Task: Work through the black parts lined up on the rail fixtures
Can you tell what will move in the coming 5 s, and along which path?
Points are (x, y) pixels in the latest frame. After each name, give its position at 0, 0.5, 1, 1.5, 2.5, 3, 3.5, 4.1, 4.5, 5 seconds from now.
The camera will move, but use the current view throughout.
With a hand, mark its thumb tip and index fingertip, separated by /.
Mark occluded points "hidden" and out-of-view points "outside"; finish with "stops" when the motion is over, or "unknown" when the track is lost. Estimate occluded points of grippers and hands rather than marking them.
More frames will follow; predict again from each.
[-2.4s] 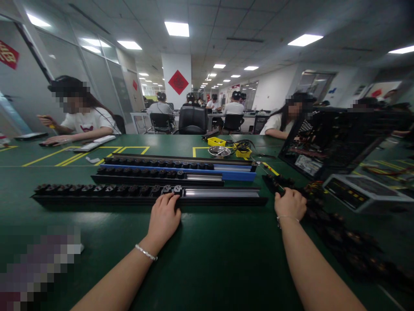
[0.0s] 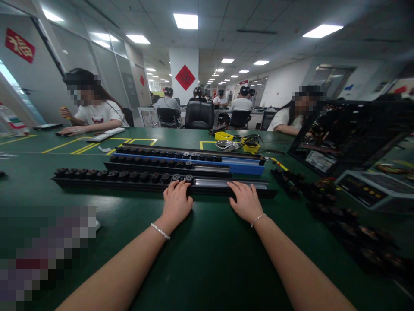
black plastic socket module: (190, 178) (193, 179) (196, 179) (199, 180) (203, 180) (205, 180) (206, 180) (207, 180) stops
left hand: (188, 196)/(190, 184) (191, 198)/(192, 184) (193, 199)/(195, 185) (194, 199)/(196, 184) (196, 203)/(200, 185) stops
right hand: (232, 197)/(228, 184) (232, 197)/(228, 184) (232, 197)/(228, 183) (232, 198)/(228, 184) (217, 199)/(208, 186) (217, 198)/(208, 186) (218, 198)/(209, 186) (220, 197)/(211, 186) stops

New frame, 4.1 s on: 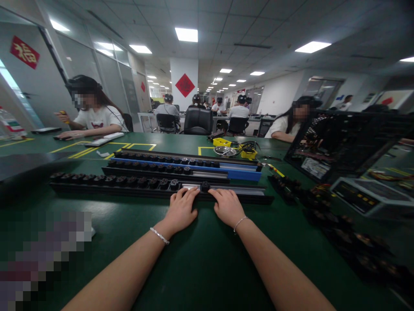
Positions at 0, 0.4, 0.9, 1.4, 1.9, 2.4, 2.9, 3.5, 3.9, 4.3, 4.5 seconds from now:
black plastic socket module: (205, 186) (207, 186) (208, 186) (210, 186) (213, 187) (216, 187) (218, 187) (222, 187) stops
right hand: (217, 203)/(209, 192) (218, 203)/(210, 192) (218, 202)/(211, 192) (220, 201)/(213, 192) (224, 201)/(216, 193) (227, 201)/(219, 193) (230, 200)/(222, 193) (234, 200)/(226, 193) stops

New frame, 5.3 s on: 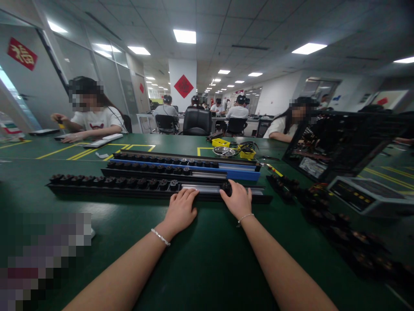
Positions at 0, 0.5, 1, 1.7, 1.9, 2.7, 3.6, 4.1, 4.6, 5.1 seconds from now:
black plastic socket module: (226, 187) (227, 187) (228, 187) (234, 187) (235, 187) (239, 187) (243, 188) (246, 188) (248, 187) (251, 188)
right hand: (224, 190)/(229, 182) (223, 188)/(225, 184) (224, 188)/(225, 185) (231, 189)/(231, 187) (232, 189)/(232, 187) (235, 189)/(236, 186) (240, 189)/(241, 187) (242, 189)/(243, 187) (244, 189)/(246, 187) (247, 189)/(249, 187)

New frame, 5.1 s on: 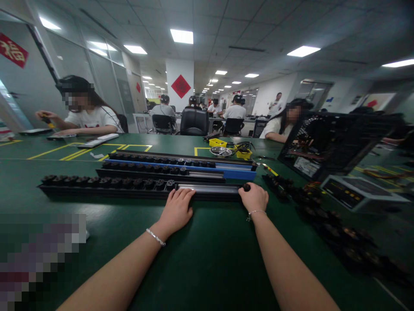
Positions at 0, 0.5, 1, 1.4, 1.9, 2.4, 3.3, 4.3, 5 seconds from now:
black plastic socket module: (247, 187) (251, 187) (256, 188) (259, 188) (262, 188) (268, 189) (292, 208) (283, 197) hidden
right hand: (243, 189)/(245, 187) (247, 189)/(249, 187) (251, 189)/(253, 186) (254, 189)/(256, 186) (256, 189)/(259, 186) (262, 189)/(265, 186) (286, 208)/(288, 203) (278, 198)/(278, 191) (233, 198)/(232, 193)

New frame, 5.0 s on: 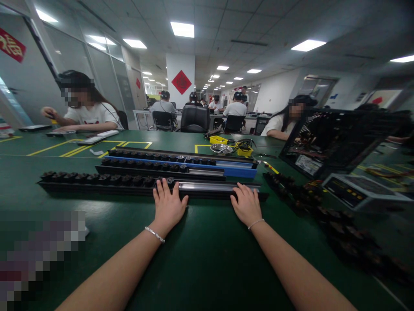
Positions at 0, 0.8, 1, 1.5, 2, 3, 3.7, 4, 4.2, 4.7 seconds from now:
black plastic socket module: (170, 181) (173, 182) (173, 182) (176, 182) (176, 182) (180, 181) (184, 182) (185, 182) stops
left hand: (185, 196)/(176, 183) (184, 196)/(177, 183) (184, 196)/(178, 183) (184, 198)/(180, 183) (184, 200)/(181, 184) (186, 200)/(184, 184) (188, 202)/(189, 186) stops
right hand: (233, 196)/(232, 190) (233, 196)/(232, 191) (233, 196)/(232, 191) (233, 196)/(232, 191) (233, 196)/(232, 191) (233, 196)/(232, 190) (233, 196)/(232, 190) (233, 196)/(232, 189) (227, 196)/(228, 185) (198, 186)/(200, 178)

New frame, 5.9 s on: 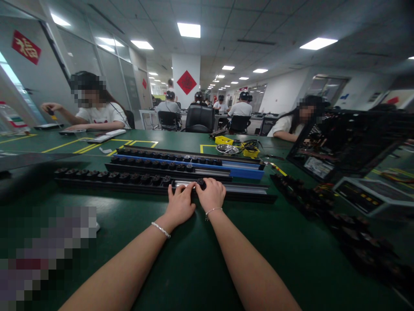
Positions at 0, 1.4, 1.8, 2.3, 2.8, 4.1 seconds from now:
black plastic socket module: (201, 184) (212, 185) (214, 185) (215, 185) (217, 185) (227, 185)
right hand: (198, 184)/(202, 181) (210, 185)/(212, 182) (212, 185)/(215, 183) (212, 186)/(216, 183) (215, 187)/(218, 183) (224, 186)/(227, 185)

